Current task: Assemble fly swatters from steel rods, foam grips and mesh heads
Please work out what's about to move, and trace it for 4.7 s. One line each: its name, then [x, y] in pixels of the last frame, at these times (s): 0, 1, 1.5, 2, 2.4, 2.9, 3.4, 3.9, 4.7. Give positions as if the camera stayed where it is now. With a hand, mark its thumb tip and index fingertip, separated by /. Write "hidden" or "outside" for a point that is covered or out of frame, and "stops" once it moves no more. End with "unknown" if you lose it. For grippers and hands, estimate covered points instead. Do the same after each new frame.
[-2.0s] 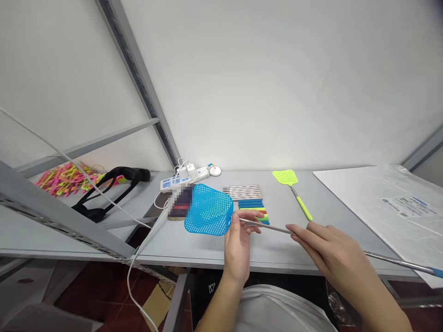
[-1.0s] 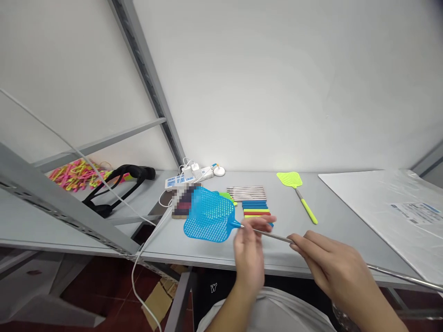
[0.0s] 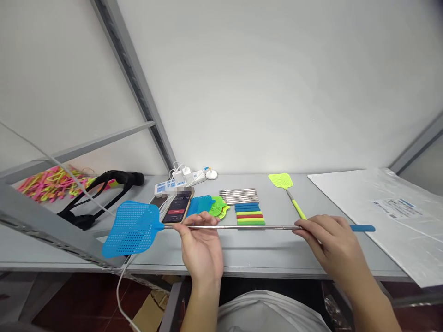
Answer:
blue fly swatter with telescopic handle: [239, 227] [225, 210] [236, 205] [237, 209] [241, 210] [249, 215] [249, 215] [281, 219] [316, 222]
left hand: [176, 222]/[200, 222] [216, 203]/[230, 207] [238, 198]/[250, 202] [241, 203]/[251, 208] [233, 202]/[243, 207] [247, 209]/[257, 211] [249, 209]/[256, 212] [204, 206]/[219, 203] [212, 219]/[225, 209]
right hand: [300, 230]/[297, 227] [341, 221]/[343, 220] [359, 214]/[388, 210] [339, 210]/[330, 218] [356, 210]/[345, 219] [353, 209]/[340, 217] [350, 211]/[335, 217] [393, 219]/[381, 224] [359, 215]/[347, 226]

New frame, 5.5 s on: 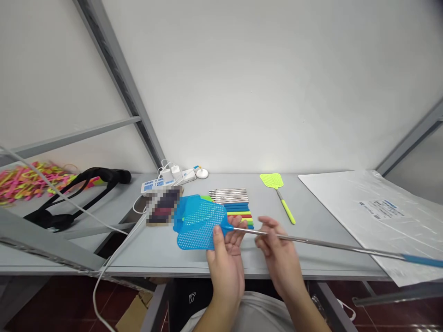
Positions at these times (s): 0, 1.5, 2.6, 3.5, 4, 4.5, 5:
blue fly swatter with telescopic handle: [298, 239] [219, 227] [273, 193] [272, 194] stops
left hand: [217, 225]/[230, 219] [200, 221]/[209, 214] [254, 207]/[261, 201] unknown
right hand: [271, 225]/[260, 220] [257, 243]/[253, 235] [281, 209]/[283, 210] [277, 208]/[279, 211] [286, 208]/[285, 206] [287, 211]/[286, 208] [250, 201]/[250, 203]

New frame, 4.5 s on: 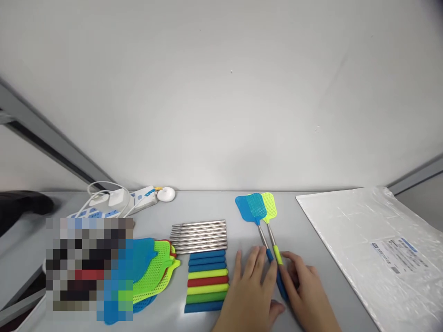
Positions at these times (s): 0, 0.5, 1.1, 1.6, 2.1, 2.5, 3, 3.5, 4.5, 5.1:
telescopic steel rod: [199, 222] [199, 222] [200, 225] [237, 208] [202, 299] [174, 327] [159, 315] [150, 326] [160, 309] [131, 328]
blue foam grip: [204, 307] [204, 307] [209, 320] outside outside outside outside hidden hidden outside
left hand: [286, 303]/[277, 263] outside/[192, 322] outside/[191, 329] outside/[129, 325] outside outside [167, 324]/[178, 288] [164, 312]/[177, 299] [170, 316]/[184, 293] outside
right hand: [281, 267]/[279, 256] [228, 267]/[228, 262] [196, 225]/[198, 227] [224, 223]/[228, 221] [184, 321]/[180, 324] outside outside outside [119, 310]/[138, 330] [80, 318]/[82, 302]

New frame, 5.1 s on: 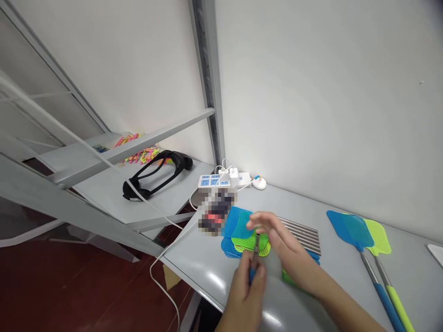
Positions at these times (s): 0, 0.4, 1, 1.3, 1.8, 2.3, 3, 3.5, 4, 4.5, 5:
telescopic steel rod: [255, 258] [206, 258] [239, 231] [337, 212] [310, 228] [317, 239] [318, 240] [325, 253] [320, 251] [318, 245] [357, 303]
blue foam grip: [252, 275] [206, 290] [230, 245] hidden hidden hidden hidden hidden hidden hidden [322, 293]
blue mesh swatter head: [239, 222] [237, 223] [269, 218] [361, 219] [426, 249] [405, 250] [408, 251] [398, 249] [404, 253] [416, 261] outside
left hand: [261, 264]/[263, 266] [206, 260]/[217, 275] [244, 237]/[243, 252] [345, 220]/[339, 234] [309, 234]/[312, 232] [314, 245]/[317, 240] [317, 246]/[319, 242] [335, 256]/[328, 271] [326, 257]/[320, 265] [312, 248]/[316, 241] [345, 315]/[362, 302]
right hand: [266, 230]/[251, 223] [233, 223]/[240, 210] [273, 206]/[269, 215] [371, 218]/[376, 246] [415, 255]/[409, 269] [401, 254]/[387, 272] [401, 255]/[391, 272] [394, 256]/[396, 279] [390, 257]/[391, 277] [382, 259]/[372, 274] [397, 303]/[382, 320]

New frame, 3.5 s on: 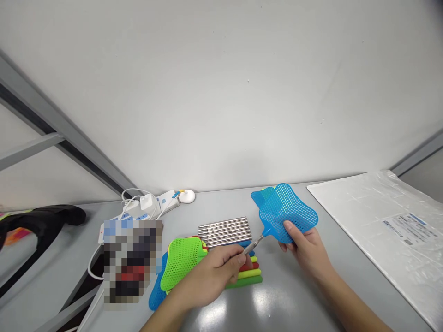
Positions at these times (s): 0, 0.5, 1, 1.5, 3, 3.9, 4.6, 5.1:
telescopic steel rod: [242, 254] [240, 254] [239, 246] [262, 299] outside outside outside outside
blue foam grip: hidden hidden hidden [230, 321] outside hidden outside outside
blue mesh swatter head: [287, 213] [289, 216] [294, 221] [351, 280] hidden hidden hidden hidden
left hand: [247, 254]/[249, 270] [243, 258]/[244, 267] [234, 254]/[237, 242] [253, 326]/[260, 302] outside outside outside outside
right hand: [284, 223]/[291, 239] [282, 226]/[287, 241] [276, 233]/[276, 248] [284, 275]/[284, 294] outside outside outside outside

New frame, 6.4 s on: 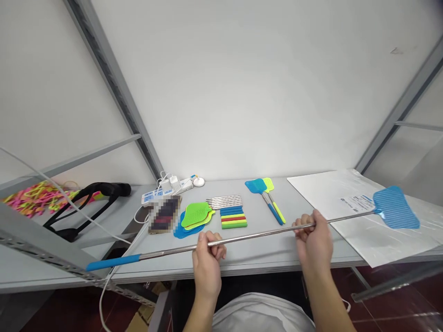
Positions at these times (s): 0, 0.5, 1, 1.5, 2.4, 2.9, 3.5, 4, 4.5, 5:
telescopic steel rod: [256, 235] [290, 229] [290, 229] [300, 236] [275, 236] [272, 238] [264, 237] [261, 239] [249, 243] [229, 241]
blue foam grip: [114, 262] [177, 250] [180, 249] [212, 250] [166, 247] [162, 255] [160, 250] [152, 256] [164, 253] [146, 257]
blue mesh swatter head: [395, 207] [427, 196] [427, 198] [422, 216] [417, 222] [407, 216] [400, 217] [393, 220] [364, 232] [341, 221]
left hand: [202, 231]/[212, 253] [207, 231]/[212, 256] [175, 233]/[182, 256] [208, 236]/[218, 258] [163, 231]/[168, 252] [158, 239]/[167, 260] [163, 236]/[170, 252] [155, 241]/[165, 259] [165, 237]/[175, 254] [151, 243]/[161, 259]
right hand: [313, 210]/[314, 232] [284, 216]/[287, 238] [290, 214]/[295, 235] [264, 228]/[266, 250] [276, 223]/[283, 245] [274, 224]/[276, 246] [297, 217]/[294, 243] [297, 218]/[294, 242] [310, 222]/[284, 234] [331, 222]/[307, 205]

